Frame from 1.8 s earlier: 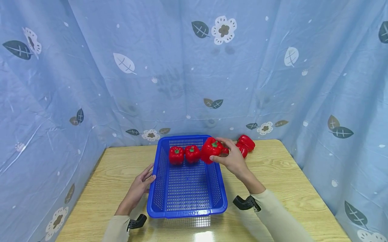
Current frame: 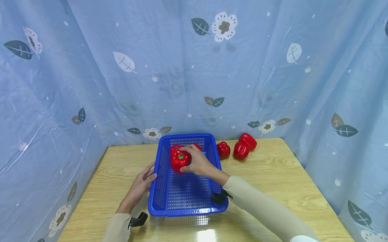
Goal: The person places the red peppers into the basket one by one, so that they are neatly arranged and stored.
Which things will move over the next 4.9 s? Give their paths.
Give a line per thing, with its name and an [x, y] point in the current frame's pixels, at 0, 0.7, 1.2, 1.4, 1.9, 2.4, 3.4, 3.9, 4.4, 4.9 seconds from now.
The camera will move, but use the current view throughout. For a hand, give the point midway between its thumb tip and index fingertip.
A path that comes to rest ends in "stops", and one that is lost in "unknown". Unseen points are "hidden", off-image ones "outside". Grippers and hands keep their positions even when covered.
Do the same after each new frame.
red bell pepper: [181, 161] [176, 167] [174, 170] [174, 170] stops
right hand: [180, 161] [176, 166] [175, 170] [174, 171] [176, 169] [178, 165] [192, 157] [208, 156] [225, 155] [239, 156]

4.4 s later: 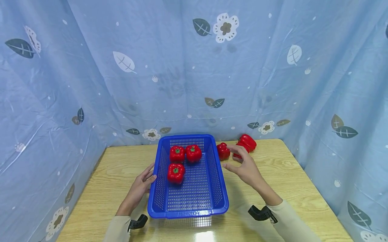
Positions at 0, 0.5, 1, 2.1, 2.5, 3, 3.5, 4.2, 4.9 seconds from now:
right hand: [226, 156] [239, 157] [248, 153] [251, 149] [250, 150] [249, 149] [246, 150] [243, 152] [242, 154]

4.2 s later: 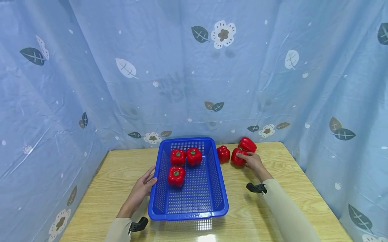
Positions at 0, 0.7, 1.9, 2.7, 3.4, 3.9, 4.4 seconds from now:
red bell pepper: [238, 157] [238, 160] [234, 149] [220, 151] [204, 160] [198, 166] [196, 168]
right hand: [243, 154] [242, 157] [236, 148] [221, 151] [206, 158] [200, 166] [197, 166]

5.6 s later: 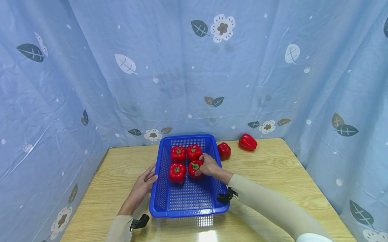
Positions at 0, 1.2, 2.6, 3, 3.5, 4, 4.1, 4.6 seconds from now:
right hand: [198, 169] [200, 161] [235, 147] [242, 144] [246, 139] [248, 135] stops

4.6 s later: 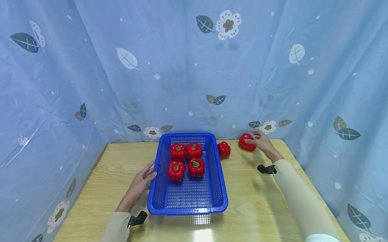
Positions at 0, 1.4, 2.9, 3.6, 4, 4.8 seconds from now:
red bell pepper: [247, 142] [246, 141] [249, 146] [246, 145] [242, 147] [232, 148]
right hand: [251, 135] [245, 139] [250, 141] [248, 140] [244, 142] [236, 144]

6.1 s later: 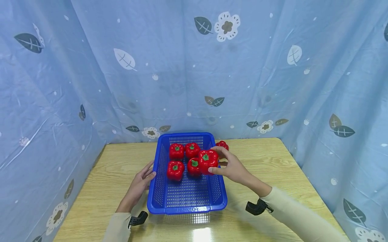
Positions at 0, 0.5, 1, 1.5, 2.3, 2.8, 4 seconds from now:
red bell pepper: [209, 162] [200, 172] [191, 182] [185, 188] [179, 190] stops
right hand: [210, 160] [202, 171] [194, 181] [187, 188] [180, 190] [178, 193] [185, 187]

